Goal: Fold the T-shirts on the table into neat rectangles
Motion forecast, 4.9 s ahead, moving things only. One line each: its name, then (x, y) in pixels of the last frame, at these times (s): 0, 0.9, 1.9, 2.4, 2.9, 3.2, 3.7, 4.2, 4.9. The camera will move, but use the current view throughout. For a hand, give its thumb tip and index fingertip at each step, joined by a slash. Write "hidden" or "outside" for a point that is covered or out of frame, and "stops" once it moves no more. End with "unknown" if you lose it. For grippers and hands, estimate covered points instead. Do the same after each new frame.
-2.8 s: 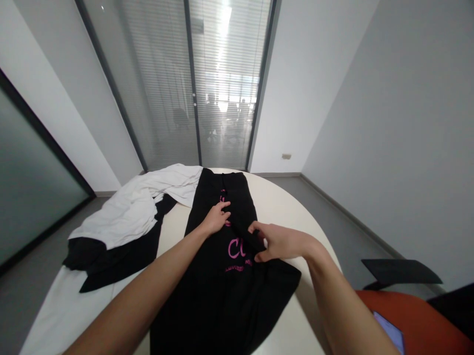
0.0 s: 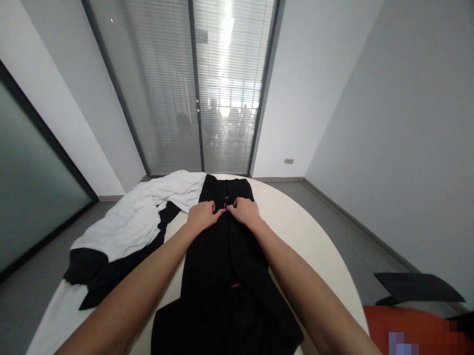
black T-shirt with pink print: (225, 261) (227, 261) (226, 259) (227, 250) (227, 251) (227, 255) (225, 256) (224, 260) (228, 264)
left hand: (222, 209)/(214, 211) (227, 213)/(222, 215) (204, 204)/(206, 200) (207, 196)/(211, 192) (205, 218)/(201, 205) (225, 250)/(230, 230) (236, 263)/(248, 261) (239, 259)/(235, 243) outside
right hand: (230, 207)/(235, 209) (232, 218)/(230, 213) (251, 208)/(247, 201) (252, 199)/(249, 191) (252, 214)/(260, 205) (253, 231)/(257, 213) (253, 225)/(254, 217) (241, 255)/(247, 255) (252, 247)/(261, 249)

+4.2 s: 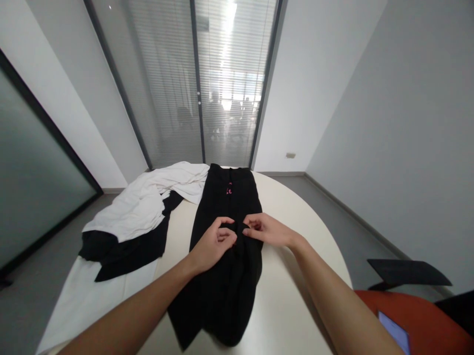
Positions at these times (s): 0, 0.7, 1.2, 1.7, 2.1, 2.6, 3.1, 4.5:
left hand: (240, 238)/(236, 225) (227, 343)/(244, 333) (202, 239)/(194, 235) (209, 237)/(212, 226) (199, 276)/(217, 244) (209, 237)/(203, 238) (202, 236)/(200, 223) (214, 301)/(216, 280)
right hand: (241, 234)/(247, 236) (252, 230)/(261, 232) (243, 234)/(246, 230) (222, 264)/(216, 260) (239, 248)/(235, 245) (235, 280)/(235, 254) (241, 278)/(239, 262) (259, 243)/(265, 245)

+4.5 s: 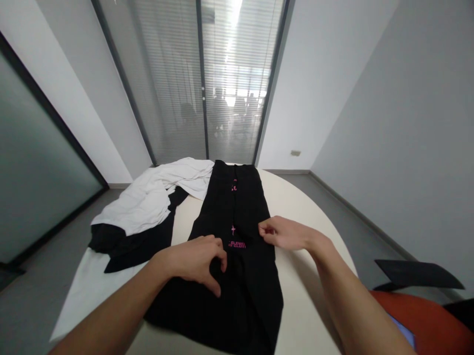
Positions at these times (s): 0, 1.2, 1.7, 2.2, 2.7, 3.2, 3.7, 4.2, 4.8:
left hand: (221, 295)/(223, 276) outside/(274, 346) (206, 226)/(198, 229) (205, 226)/(205, 213) (207, 223)/(203, 215) (204, 227)/(203, 213) (201, 221)/(202, 210) (221, 238)/(220, 237) (239, 336)/(247, 322)
right hand: (267, 240)/(272, 242) (298, 278)/(276, 247) (242, 349)/(218, 334) outside/(204, 317) outside outside (225, 294)/(215, 287) (244, 259)/(233, 257) (260, 227)/(263, 217)

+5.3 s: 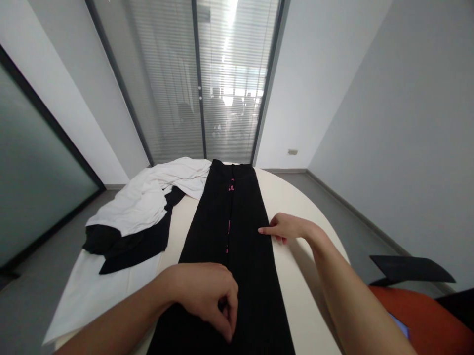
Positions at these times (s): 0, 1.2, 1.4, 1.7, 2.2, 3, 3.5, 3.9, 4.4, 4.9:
black T-shirt with pink print: (228, 241) (229, 242) (228, 241) (228, 242) (228, 242) (228, 243) (228, 242) (228, 239) (228, 214) (228, 210)
left hand: (229, 346)/(230, 340) (197, 231)/(191, 224) (197, 234)/(189, 226) (186, 257)/(184, 239) (192, 250)/(197, 246) (200, 245)/(195, 249) (203, 247)/(198, 247) (205, 231)/(206, 237) (209, 233)/(220, 213) (214, 215)/(215, 212)
right hand: (258, 232)/(276, 239) (263, 242)/(275, 232) (262, 230)/(273, 225) (266, 238)/(276, 231) (276, 252)/(267, 246) (247, 311)/(239, 301) (230, 336)/(217, 334) (235, 293)/(221, 286) (234, 223)/(238, 222) (235, 210)/(244, 213)

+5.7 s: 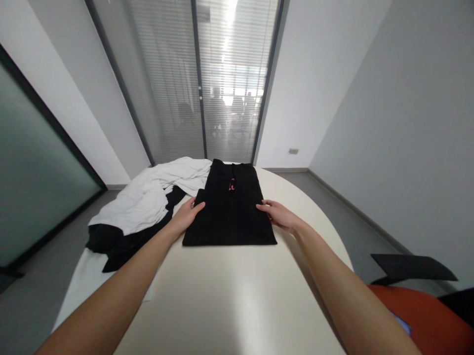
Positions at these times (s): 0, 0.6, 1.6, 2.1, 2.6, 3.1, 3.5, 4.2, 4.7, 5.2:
black T-shirt with pink print: (231, 205) (231, 204) (233, 218) (234, 222) (235, 233) stops
left hand: (207, 202)/(206, 198) (204, 207)/(200, 196) (203, 232)/(203, 211) (208, 224)/(204, 211) (203, 238)/(201, 228) (203, 232)/(206, 216) (200, 233)/(192, 227) (205, 226)/(206, 226) (206, 207)/(201, 207) (211, 191)/(207, 187)
right hand: (255, 205)/(257, 206) (261, 208)/(264, 206) (265, 241)/(271, 228) (259, 220)/(267, 215) (264, 236)/(265, 230) (267, 236)/(262, 226) (264, 232)/(269, 227) (272, 233)/(258, 214) (264, 207)/(272, 209) (257, 189)/(261, 184)

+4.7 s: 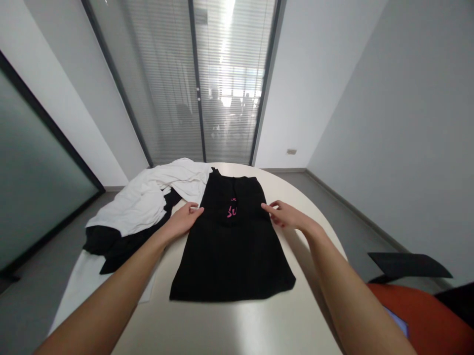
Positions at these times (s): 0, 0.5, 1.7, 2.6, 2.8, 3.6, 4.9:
black T-shirt with pink print: (233, 236) (233, 234) (231, 231) (231, 231) (233, 232) (233, 214) (233, 214)
left hand: (204, 208)/(199, 207) (209, 192)/(206, 187) (232, 200)/(221, 200) (208, 213)/(196, 222) (205, 226)/(193, 233) (208, 194)/(207, 195) (206, 207)/(199, 198)
right hand: (262, 207)/(269, 209) (255, 190)/(259, 185) (237, 184)/(239, 187) (258, 220)/(270, 228) (265, 233)/(269, 230) (263, 191)/(263, 185) (259, 209)/(267, 196)

